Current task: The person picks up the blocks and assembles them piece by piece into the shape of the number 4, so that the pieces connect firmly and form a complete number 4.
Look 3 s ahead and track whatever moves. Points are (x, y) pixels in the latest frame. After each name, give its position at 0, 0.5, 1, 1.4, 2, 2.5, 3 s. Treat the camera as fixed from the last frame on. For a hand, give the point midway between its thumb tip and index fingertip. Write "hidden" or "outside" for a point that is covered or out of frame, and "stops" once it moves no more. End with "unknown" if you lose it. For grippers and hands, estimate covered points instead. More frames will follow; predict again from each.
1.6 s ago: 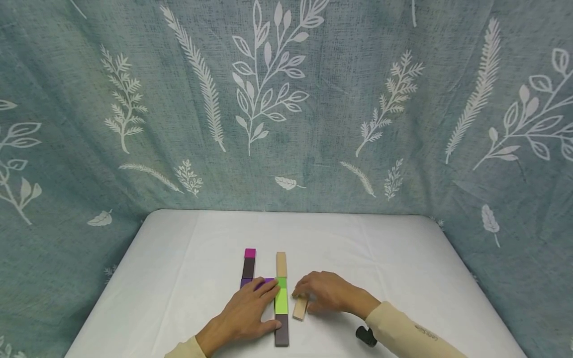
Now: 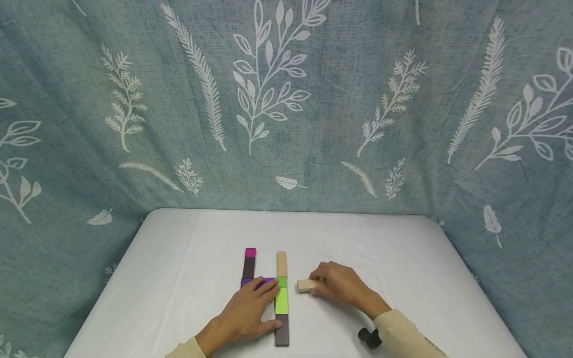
right hand: (317, 282) (313, 279) (308, 279) stops

